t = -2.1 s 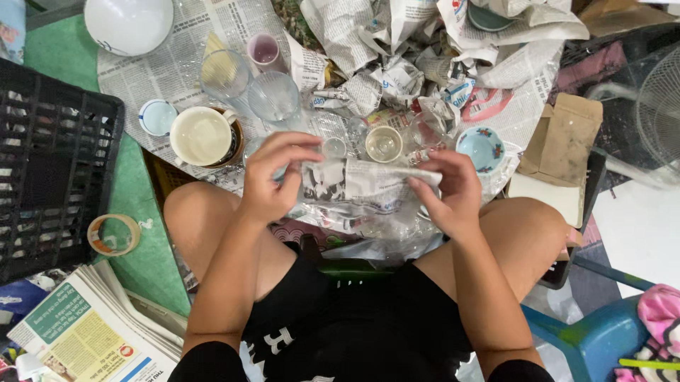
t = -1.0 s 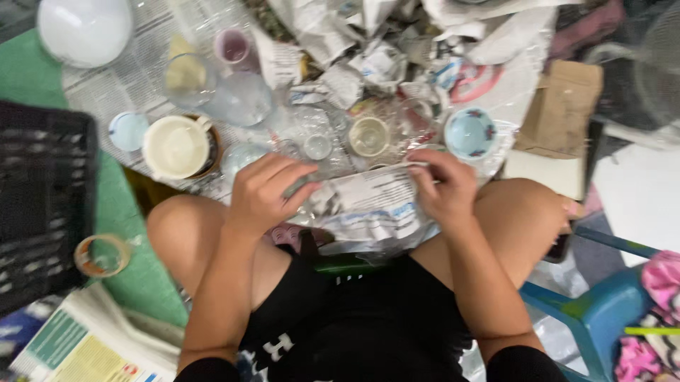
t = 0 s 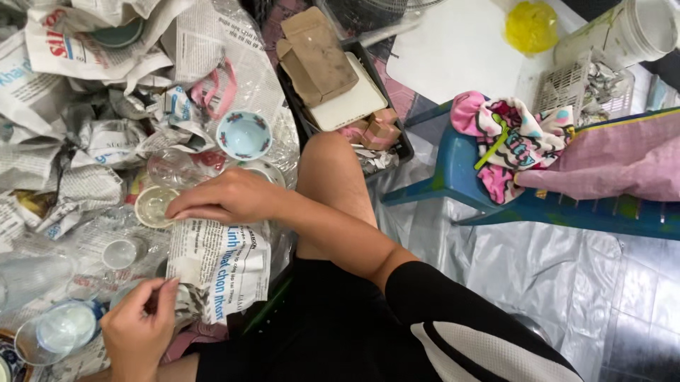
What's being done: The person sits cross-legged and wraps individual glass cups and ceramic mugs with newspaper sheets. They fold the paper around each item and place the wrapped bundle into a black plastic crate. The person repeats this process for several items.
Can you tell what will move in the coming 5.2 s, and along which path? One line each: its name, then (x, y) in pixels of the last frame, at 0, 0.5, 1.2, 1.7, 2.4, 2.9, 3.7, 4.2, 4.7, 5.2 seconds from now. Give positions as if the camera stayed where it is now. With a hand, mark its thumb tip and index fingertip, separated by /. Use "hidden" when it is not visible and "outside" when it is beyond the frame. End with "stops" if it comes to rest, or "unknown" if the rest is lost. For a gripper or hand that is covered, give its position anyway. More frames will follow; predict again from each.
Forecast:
folded newspaper sheet with blue headline: (219, 267) (197, 265) (191, 266) (183, 292) (149, 264) (170, 268) (154, 295) (174, 275) (172, 279) (155, 257)
left hand: (173, 277)/(164, 279) (167, 265)/(151, 260) (88, 319)/(81, 319) (146, 303)/(140, 296) (112, 298)/(112, 288) (97, 313)/(102, 299) (145, 304)/(111, 295) (145, 293)/(136, 293) (144, 299)/(128, 286) (147, 278)/(140, 266)
right hand: (187, 223)/(176, 216) (181, 229)/(171, 226) (195, 196)/(186, 197) (200, 254)/(191, 235) (181, 239)/(182, 237) (191, 234)/(180, 223) (177, 273)/(156, 251) (181, 236)/(185, 231) (182, 242)/(169, 236) (175, 240)/(170, 229)

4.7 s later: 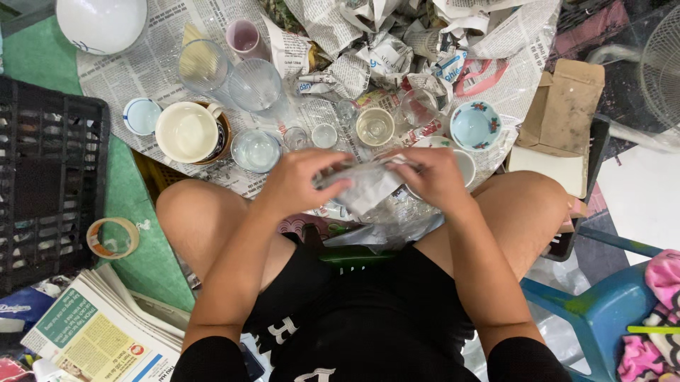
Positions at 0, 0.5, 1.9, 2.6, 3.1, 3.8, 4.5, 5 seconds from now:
folded newspaper sheet with blue headline: (367, 183) (370, 157) (360, 176) (368, 170) (362, 156) (357, 160) stops
left hand: (346, 178)/(346, 161) (359, 167)/(360, 155) (349, 175)/(360, 154) (353, 165)/(358, 152) (350, 161)/(340, 158) (327, 159)/(338, 160) (342, 158)/(347, 148) (345, 158)/(348, 148)
right hand: (392, 164)/(391, 152) (389, 158)/(392, 147) (384, 165)/(387, 151) (387, 150)/(379, 140) (372, 167)/(377, 149) (390, 159)/(382, 158) (373, 166)/(371, 153) (375, 160)/(370, 150)

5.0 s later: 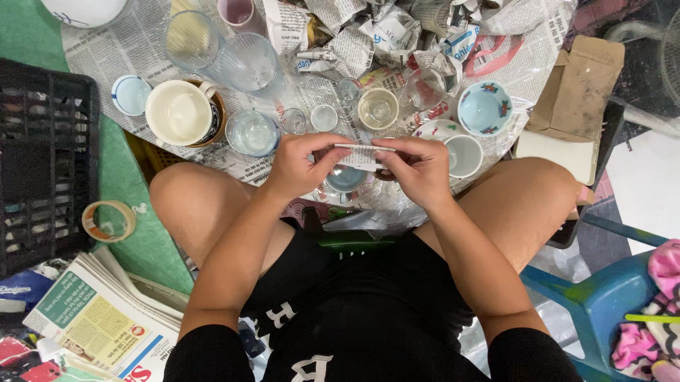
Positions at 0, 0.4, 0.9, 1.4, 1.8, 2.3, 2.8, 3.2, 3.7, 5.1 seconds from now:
folded newspaper sheet with blue headline: (361, 156) (354, 159) (205, 184) outside outside hidden hidden hidden hidden hidden
crumpled newspaper piece: (286, 25) (286, 25) (286, 25) (286, 25) (286, 25) (286, 25) (286, 25) (286, 25) (286, 25) (384, 131)
left hand: (349, 149)/(351, 139) (339, 152)/(341, 143) (197, 193)/(185, 186) outside outside outside (271, 204)/(269, 193) (313, 104)/(323, 93) (325, 127)/(334, 114) (347, 148)/(362, 140)
right hand: (380, 152)/(375, 141) (374, 160)/(371, 144) (343, 230)/(337, 191) (292, 307)/(268, 278) (281, 314)/(254, 287) (276, 313)/(251, 290) (306, 258)/(290, 226) (338, 170)/(330, 140) (298, 52)/(283, 0) (405, 138)/(404, 109)

